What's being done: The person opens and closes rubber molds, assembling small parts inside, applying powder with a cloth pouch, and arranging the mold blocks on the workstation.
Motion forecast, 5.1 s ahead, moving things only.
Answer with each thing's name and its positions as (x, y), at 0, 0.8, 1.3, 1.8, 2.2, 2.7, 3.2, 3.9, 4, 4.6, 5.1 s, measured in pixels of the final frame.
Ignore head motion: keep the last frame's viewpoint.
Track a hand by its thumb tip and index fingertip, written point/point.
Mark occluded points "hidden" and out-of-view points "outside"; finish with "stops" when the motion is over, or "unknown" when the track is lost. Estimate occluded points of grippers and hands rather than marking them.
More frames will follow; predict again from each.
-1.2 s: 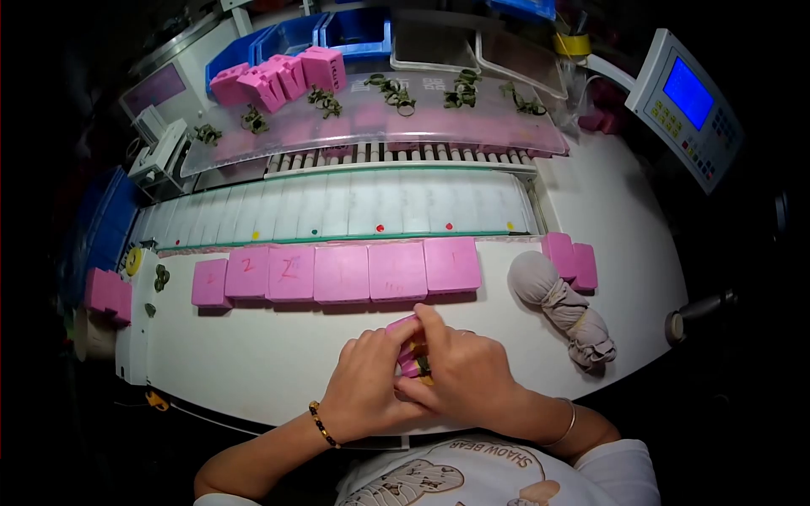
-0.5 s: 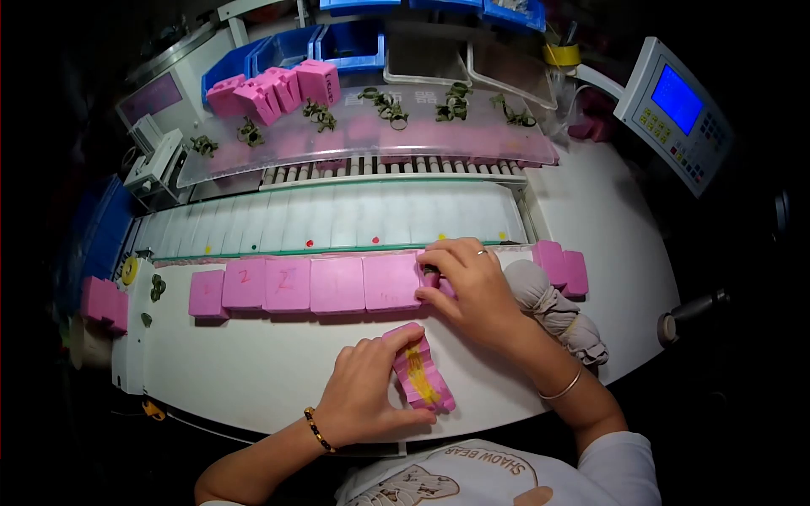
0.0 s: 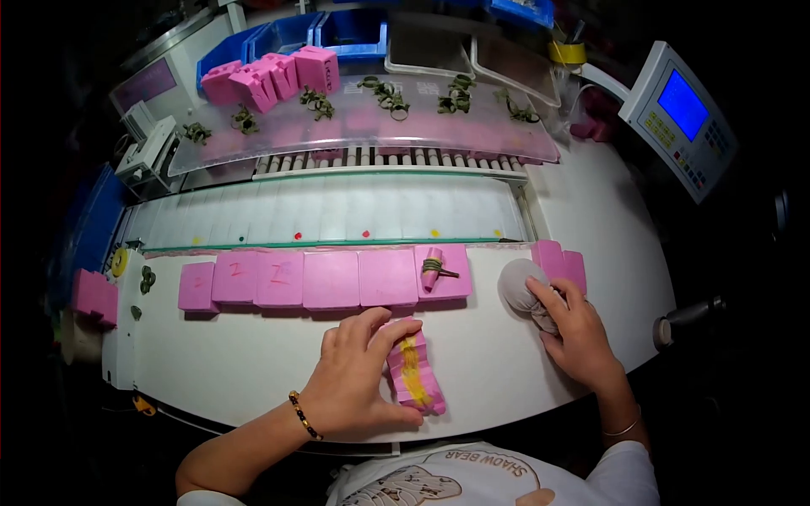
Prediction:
pink rubber mold with yellow marking: (413, 371) (407, 363) (404, 358) (429, 378) stops
pink mold core with green wax ring: (433, 268) (433, 268) (433, 268) (433, 268) (432, 269) (434, 295) (419, 297) (424, 309) (424, 309) (422, 317) (419, 319)
gray cloth powder pouch: (539, 304) (450, 377) (461, 380) (537, 322) (550, 320) (572, 317) stops
left hand: (417, 418)/(413, 324) (417, 417)/(410, 323) (416, 421)/(411, 327) (434, 426)/(450, 413) (423, 353)/(421, 324) (417, 301)/(417, 284) (429, 313)/(428, 275) (436, 324)/(433, 294) (434, 322)/(433, 294) (434, 324)/(424, 302) (428, 324)/(424, 307)
right hand: (546, 337)/(535, 289) (470, 398)/(428, 390) (471, 401)/(424, 394) (520, 324)/(501, 277) (449, 265)/(435, 251) (450, 306)/(453, 287) (439, 302)/(441, 286) (440, 298)/(445, 300) (441, 297)/(444, 299) (436, 302)/(439, 302) (436, 304)/(445, 308)

